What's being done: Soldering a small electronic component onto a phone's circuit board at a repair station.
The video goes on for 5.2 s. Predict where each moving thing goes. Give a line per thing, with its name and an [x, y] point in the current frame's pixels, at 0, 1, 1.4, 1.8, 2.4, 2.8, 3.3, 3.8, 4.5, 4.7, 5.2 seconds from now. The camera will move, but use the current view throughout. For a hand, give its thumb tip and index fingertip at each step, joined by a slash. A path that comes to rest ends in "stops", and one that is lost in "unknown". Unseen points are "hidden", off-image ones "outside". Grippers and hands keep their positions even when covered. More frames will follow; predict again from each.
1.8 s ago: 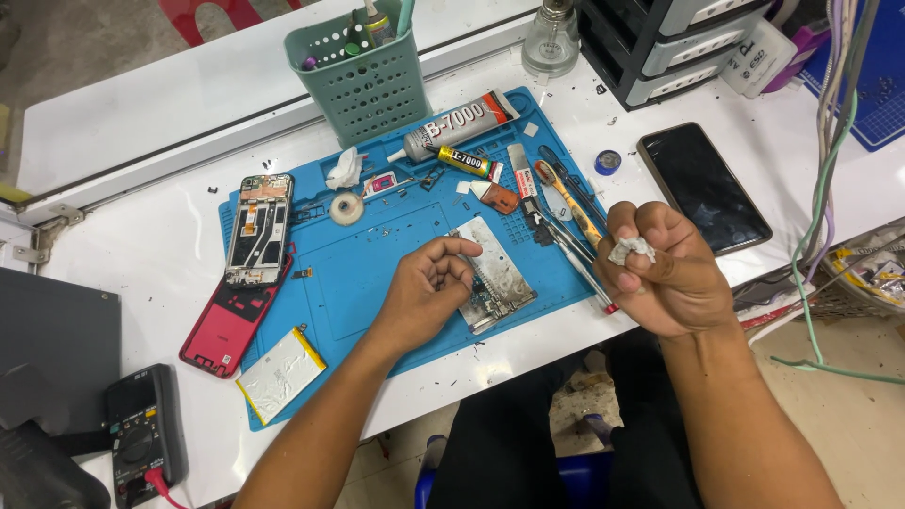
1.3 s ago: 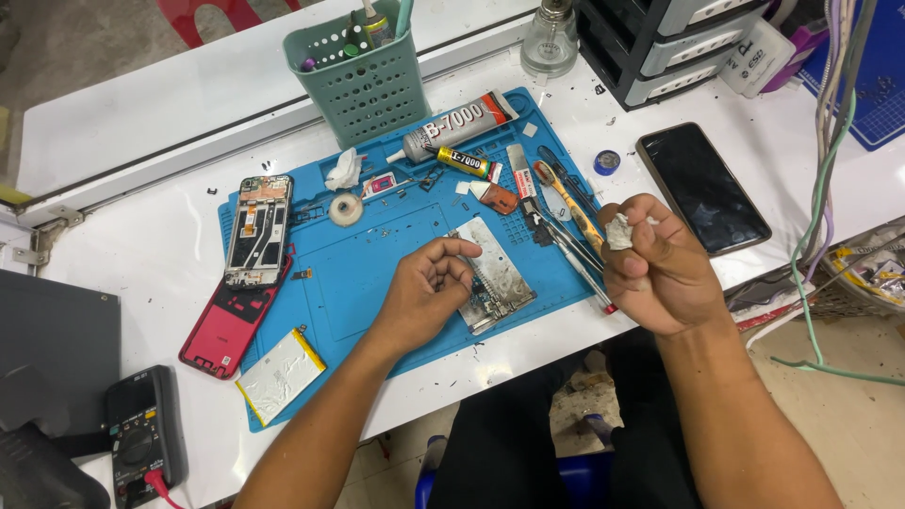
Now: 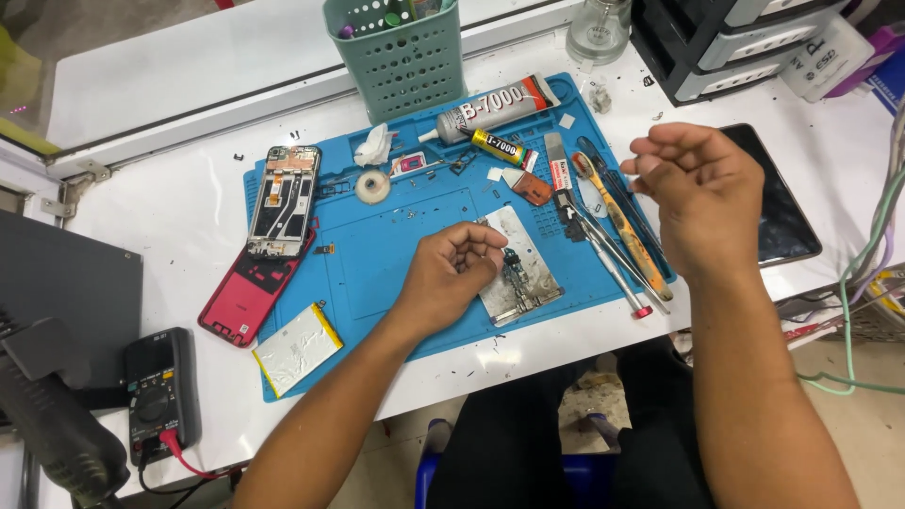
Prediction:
small blue phone circuit board: [513, 269] [529, 288] [544, 290] [542, 284] [543, 287] [540, 289] [526, 288] [523, 291] stops
left hand: [499, 258]/[507, 245] [513, 279]/[513, 262] [531, 313]/[521, 291] [524, 317]/[514, 307] [513, 291]/[526, 279] [512, 284]/[525, 280] [505, 287]/[507, 292] [502, 294]/[501, 305] [503, 295]/[488, 312] stops
right hand: [642, 162]/[647, 139] [548, 278]/[533, 268] [560, 275]/[547, 275] [568, 276]/[553, 273] [572, 278]/[558, 277] [564, 275]/[547, 277] [550, 276]/[535, 277] [546, 280]/[532, 280] [551, 291]/[533, 287] stops

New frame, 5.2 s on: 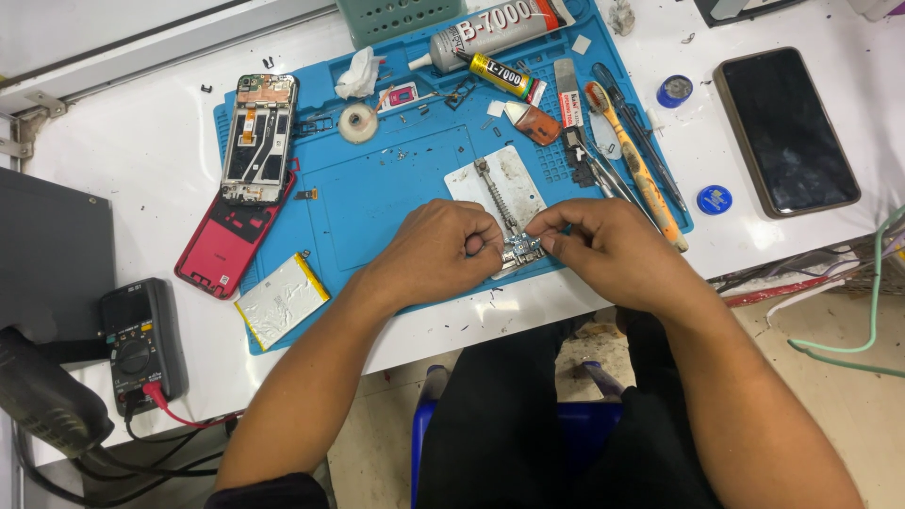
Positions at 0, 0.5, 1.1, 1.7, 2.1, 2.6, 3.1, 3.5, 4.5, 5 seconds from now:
left hand: [501, 245]/[482, 269] [504, 247]/[484, 268] [502, 246]/[486, 266] [503, 245]/[485, 267] [498, 239]/[490, 266] [499, 240]/[490, 268] [507, 246]/[501, 269] [509, 247]/[511, 257] [508, 255]/[526, 251] [506, 255]/[526, 249]
right hand: [558, 243]/[535, 237] [554, 255]/[535, 236] [553, 256]/[535, 238] [551, 254]/[537, 240] [550, 255]/[536, 239] [550, 254]/[537, 238] [556, 251]/[545, 237] [555, 255]/[547, 243] [556, 264]/[548, 252] [556, 262]/[547, 252]

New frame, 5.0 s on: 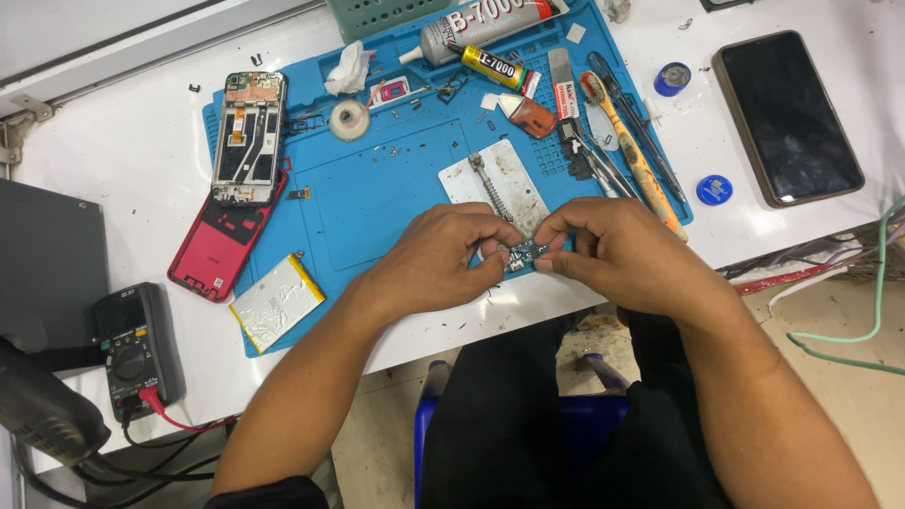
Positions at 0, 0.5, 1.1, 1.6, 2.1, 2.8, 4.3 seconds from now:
left hand: [501, 252]/[522, 246] [521, 277]/[512, 251] [500, 263]/[496, 260] [488, 266]/[495, 263] [496, 265]/[502, 250] stops
right hand: [552, 259]/[543, 248] [538, 252]/[540, 244] [545, 240]/[549, 219] [546, 242]/[549, 220] [532, 278]/[527, 227] [522, 275]/[522, 221] [534, 261]/[522, 225]

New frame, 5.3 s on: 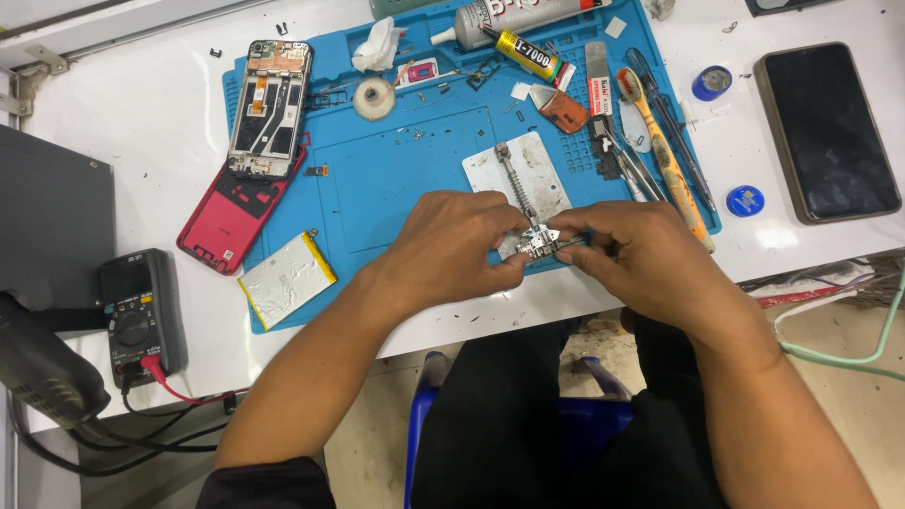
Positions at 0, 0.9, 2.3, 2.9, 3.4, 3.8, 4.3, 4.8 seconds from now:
left hand: [522, 258]/[523, 234] [521, 257]/[523, 236] [538, 263]/[535, 231] [540, 252]/[537, 236] [531, 256]/[527, 227] stops
right hand: [561, 253]/[551, 223] [564, 254]/[552, 228] [569, 252]/[552, 228] [569, 233]/[553, 228] stops

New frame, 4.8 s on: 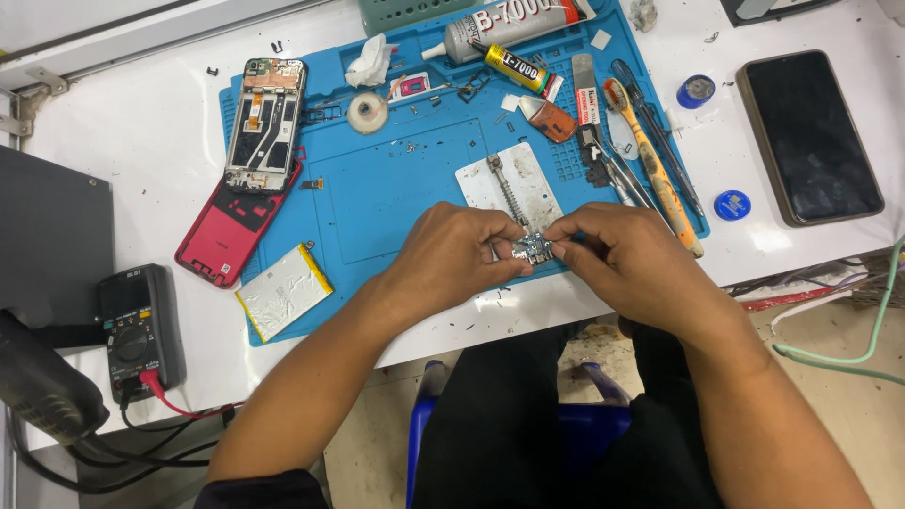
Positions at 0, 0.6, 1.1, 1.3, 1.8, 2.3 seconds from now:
right hand: [561, 241]/[544, 235] [564, 241]/[546, 235] [564, 242]/[546, 235] [563, 242]/[545, 235] [563, 242]/[546, 236] [567, 261]/[551, 243]

